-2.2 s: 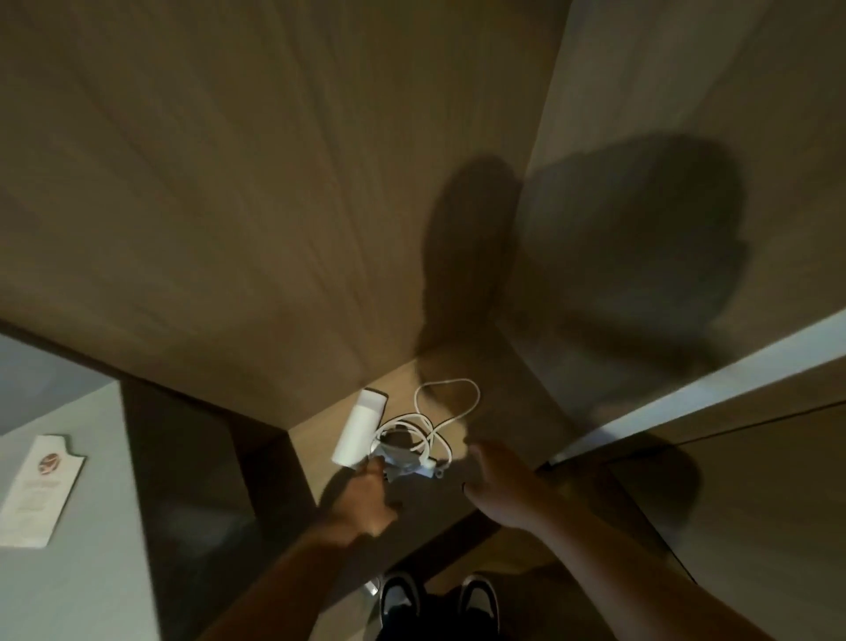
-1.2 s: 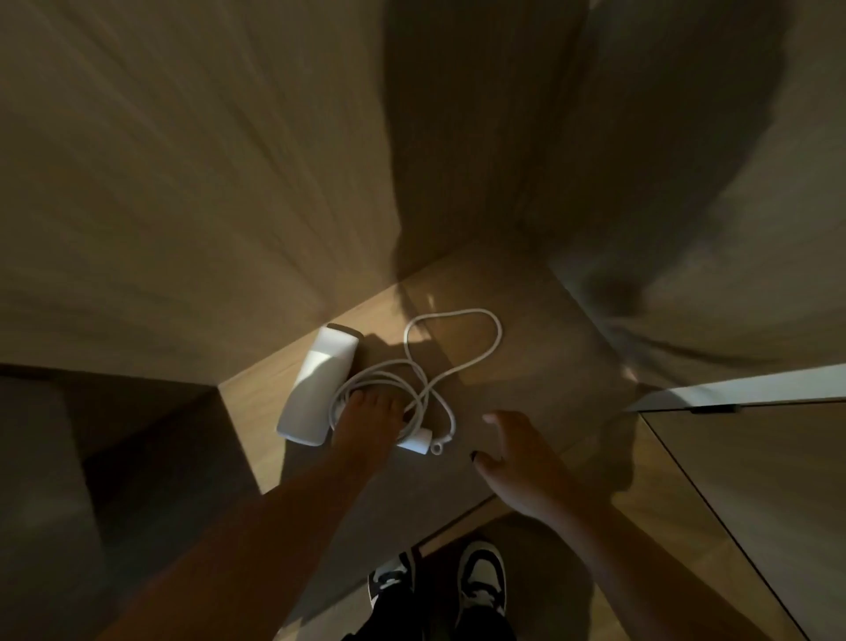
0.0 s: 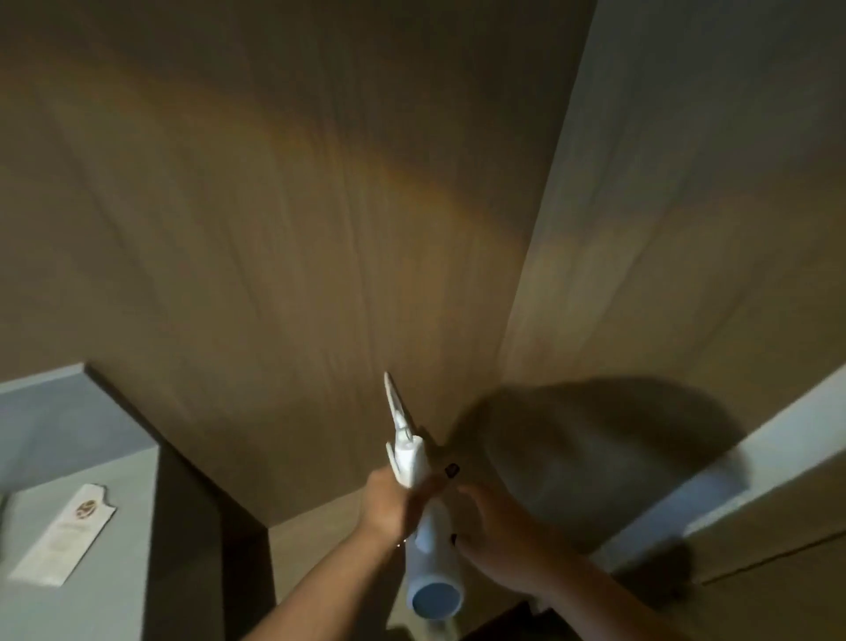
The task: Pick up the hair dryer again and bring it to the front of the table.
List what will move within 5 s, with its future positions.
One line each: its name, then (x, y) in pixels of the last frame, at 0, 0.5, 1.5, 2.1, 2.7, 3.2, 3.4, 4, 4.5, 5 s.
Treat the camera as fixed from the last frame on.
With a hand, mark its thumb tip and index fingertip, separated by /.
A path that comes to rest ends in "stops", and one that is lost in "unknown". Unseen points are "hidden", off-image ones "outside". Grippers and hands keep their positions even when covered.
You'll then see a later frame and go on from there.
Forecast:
white folding hair dryer with cord: (430, 549) (508, 522) outside outside outside outside outside outside outside outside
left hand: (453, 471)/(433, 493) (567, 455)/(509, 446) outside outside outside unknown
right hand: (453, 529)/(447, 477) (476, 546)/(492, 493) unknown

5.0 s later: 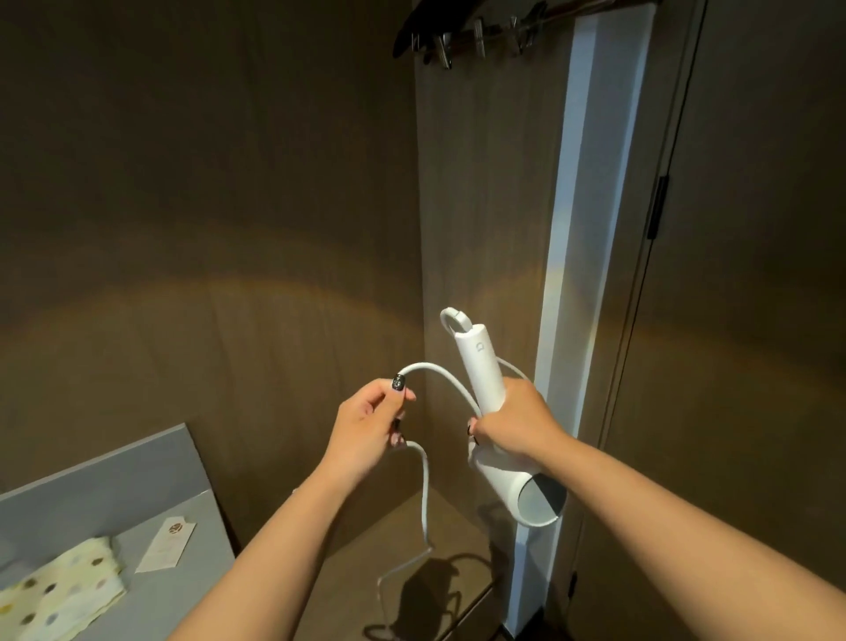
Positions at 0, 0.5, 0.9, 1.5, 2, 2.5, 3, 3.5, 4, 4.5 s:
white folding hair dryer with cord: (502, 449) (489, 458) (508, 420) (512, 509) (477, 537) (499, 500) (534, 435) (647, 415) (703, 494) (647, 555)
left hand: (399, 385)/(413, 400) (399, 391)/(415, 395) (447, 552)/(445, 548) (436, 384)/(434, 441) (397, 371)/(424, 389) (385, 438)/(425, 446) (504, 517)/(513, 539) (569, 562)/(572, 585) (491, 403)/(513, 439) (543, 411)/(539, 433)
right hand: (466, 426)/(478, 394) (462, 432)/(460, 412) (472, 392)/(481, 375) (470, 468)/(473, 445) (425, 449)/(428, 444) (455, 411)/(466, 406) (504, 344)/(520, 339) (626, 323)/(637, 320) (643, 409)/(656, 396) (545, 504)/(550, 452)

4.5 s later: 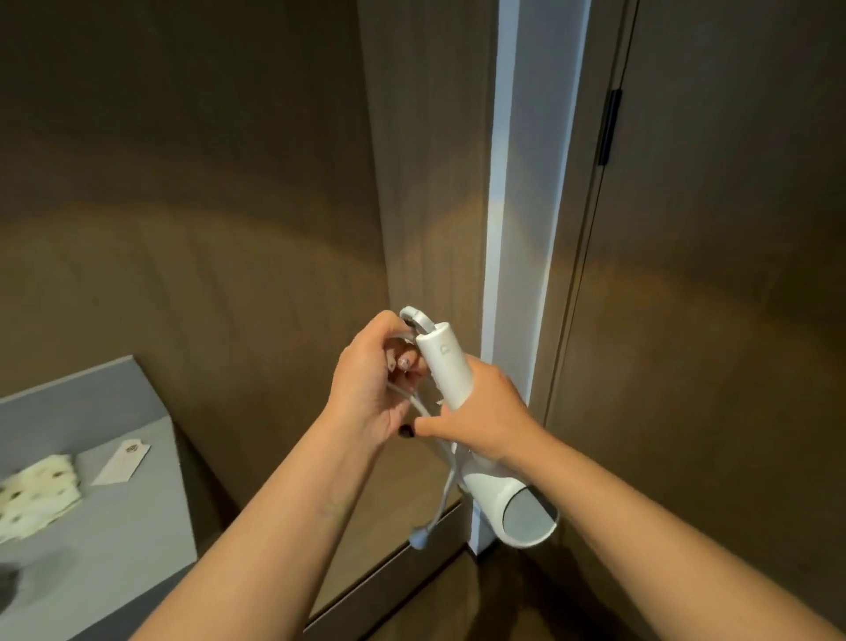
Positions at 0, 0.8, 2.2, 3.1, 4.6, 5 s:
white folding hair dryer with cord: (492, 473) (353, 582) hidden hidden hidden hidden
left hand: (411, 335)/(387, 354) (211, 606)/outside unknown
right hand: (407, 425)/(429, 378) (273, 527)/(281, 504) unknown

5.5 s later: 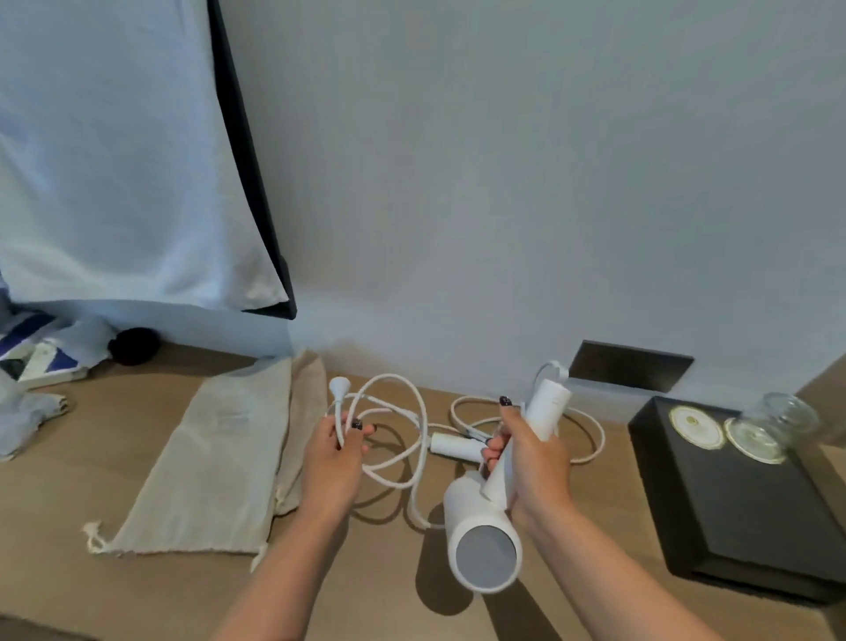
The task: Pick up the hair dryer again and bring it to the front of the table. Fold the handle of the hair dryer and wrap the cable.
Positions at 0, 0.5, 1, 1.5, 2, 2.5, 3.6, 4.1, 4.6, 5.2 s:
white folding hair dryer with cord: (485, 518) (382, 469) (389, 489) (388, 512) (363, 535) (227, 599) (326, 431) (307, 457) (300, 451) (286, 460)
left hand: (355, 427)/(363, 416) (344, 423)/(347, 398) (353, 426)/(367, 411) (358, 439)/(373, 429) (334, 515)/(328, 463) outside/(203, 617) (303, 492)/(312, 447) (284, 498)/(301, 456) (292, 492)/(302, 455) (278, 500)/(294, 451)
right hand: (498, 410)/(500, 428) (421, 402)/(426, 417) (441, 459)/(443, 465) (437, 486)/(441, 490) (423, 523)/(419, 548) (304, 573)/(296, 567) (385, 460)/(403, 459) (354, 502)/(361, 489) (339, 494)/(350, 488) (341, 489)/(331, 499)

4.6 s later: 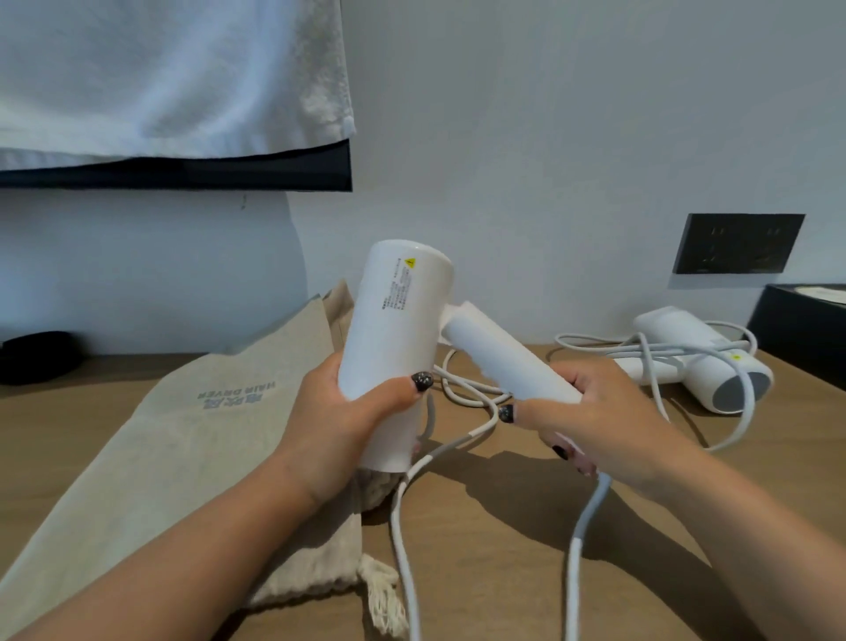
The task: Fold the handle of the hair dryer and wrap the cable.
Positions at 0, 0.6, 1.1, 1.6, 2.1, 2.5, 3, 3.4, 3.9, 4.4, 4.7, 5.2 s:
white folding hair dryer with cord: (412, 346) (402, 349) (403, 351) (477, 391) (491, 366) (480, 353) (469, 329) (477, 349) (506, 357) (498, 340) (477, 331) (468, 327)
left hand: (429, 398)/(408, 368) (422, 396)/(396, 357) (415, 355)/(405, 344) (397, 362)/(429, 386) (407, 358)/(452, 384) (437, 370)/(452, 366) (480, 412)/(401, 331) (438, 426)/(402, 327) (470, 446)/(417, 329) (469, 394)/(453, 367) (469, 411)/(424, 332) (470, 404)/(414, 302)
right hand: (497, 413)/(510, 401) (524, 364)/(489, 419) (473, 385)/(478, 378) (634, 305)/(548, 334) (584, 327)/(562, 319) (473, 433)/(477, 418) (478, 436)/(432, 404) (562, 324)/(421, 396) (556, 368)/(494, 370) (551, 345)/(512, 406) (518, 350)/(520, 412) (515, 339)/(461, 402)

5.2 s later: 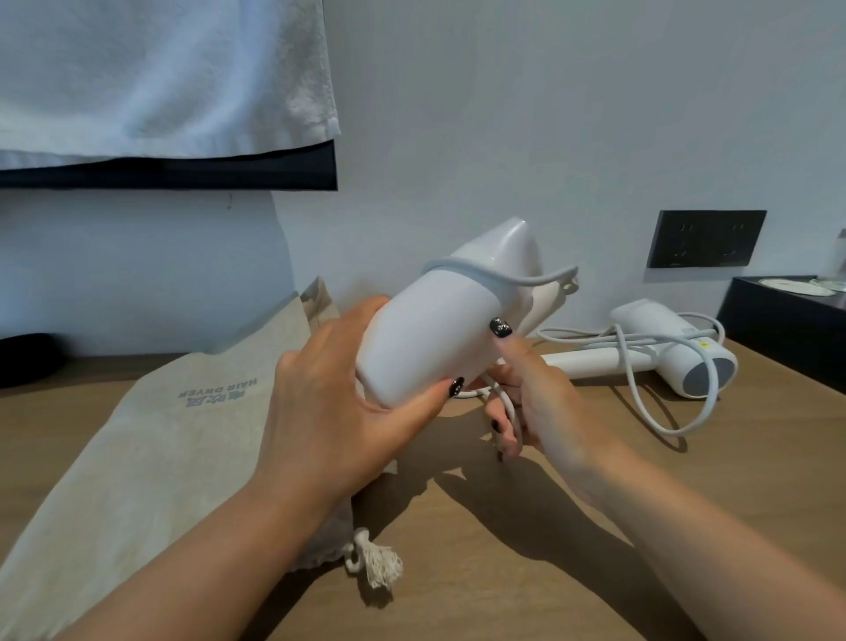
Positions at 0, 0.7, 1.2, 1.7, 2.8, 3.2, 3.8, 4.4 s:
white folding hair dryer with cord: (452, 317) (494, 355) (506, 374) (501, 343) (427, 318) (454, 334) (492, 341) (459, 335)
left hand: (455, 389)/(400, 295) (496, 432)/(453, 335) (433, 414)/(498, 438) (489, 423)/(490, 408) (440, 385)/(385, 312) (412, 391)/(398, 311) (481, 447)/(424, 350) (447, 445)/(453, 396)
right hand: (495, 328)/(447, 391) (482, 363)/(466, 371) (477, 420)/(460, 383) (521, 374)/(466, 348) (471, 350)/(444, 413) (536, 309)/(428, 383) (530, 355)/(493, 350) (562, 370)/(490, 380)

